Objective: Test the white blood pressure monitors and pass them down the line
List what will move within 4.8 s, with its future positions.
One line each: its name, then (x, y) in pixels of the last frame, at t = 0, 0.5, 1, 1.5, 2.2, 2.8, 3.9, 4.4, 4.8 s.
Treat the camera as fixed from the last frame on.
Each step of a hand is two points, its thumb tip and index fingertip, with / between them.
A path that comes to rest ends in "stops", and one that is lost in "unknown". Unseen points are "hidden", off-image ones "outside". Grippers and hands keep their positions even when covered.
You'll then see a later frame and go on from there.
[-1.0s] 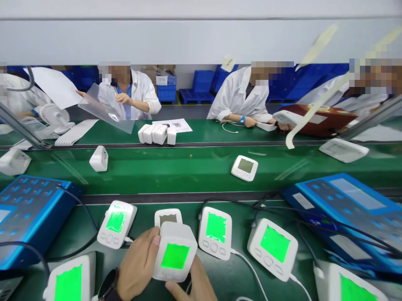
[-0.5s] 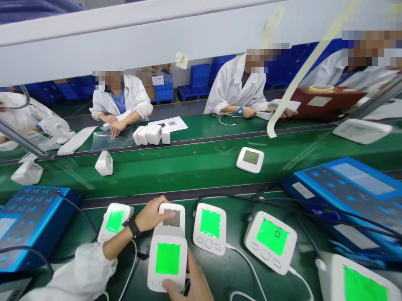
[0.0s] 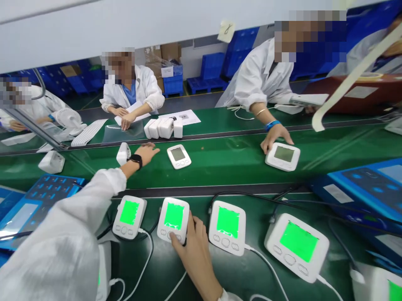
white blood pressure monitor: (124, 153) (129, 158) (85, 211) (94, 236) (102, 231) (109, 235) (124, 229) (122, 236) (124, 239)
left hand: (162, 154)/(161, 149) (130, 156)/(132, 155) (76, 209)/(81, 197) (85, 229)/(90, 220) (97, 217)/(103, 214) (108, 217)/(114, 218) (107, 205)/(106, 220) (107, 222)/(108, 233) (104, 206)/(110, 212)
right hand: (175, 231)/(185, 211) (175, 230)/(184, 210) (146, 236)/(145, 227) (136, 228)/(136, 241) (126, 238)/(123, 237) (127, 242)/(127, 248) (121, 239)/(142, 213) (120, 250)/(137, 214) (119, 256)/(137, 216)

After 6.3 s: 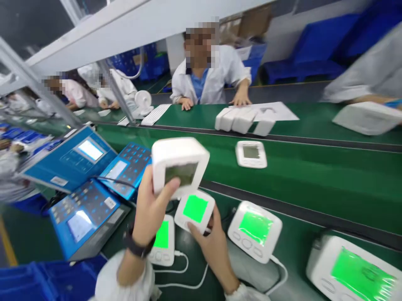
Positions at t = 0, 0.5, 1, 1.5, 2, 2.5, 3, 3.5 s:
white blood pressure monitor: (195, 211) (191, 203) stops
white blood pressure monitor: (180, 167) (123, 258) (135, 253) (136, 246) (139, 242) (139, 244) (140, 244) (138, 239)
left hand: (174, 178)/(168, 170) (114, 258)/(114, 247) (126, 249)/(130, 243) (125, 244)/(132, 235) (129, 240)/(133, 232) (128, 239)/(132, 232) (128, 239)/(133, 233) (128, 234)/(133, 229)
right hand: (191, 221)/(211, 202) (189, 216)/(208, 200) (168, 250)/(174, 258) (170, 249)/(172, 261) (170, 249)/(172, 260) (171, 250)/(174, 263) (172, 250)/(173, 261) (170, 249)/(176, 266)

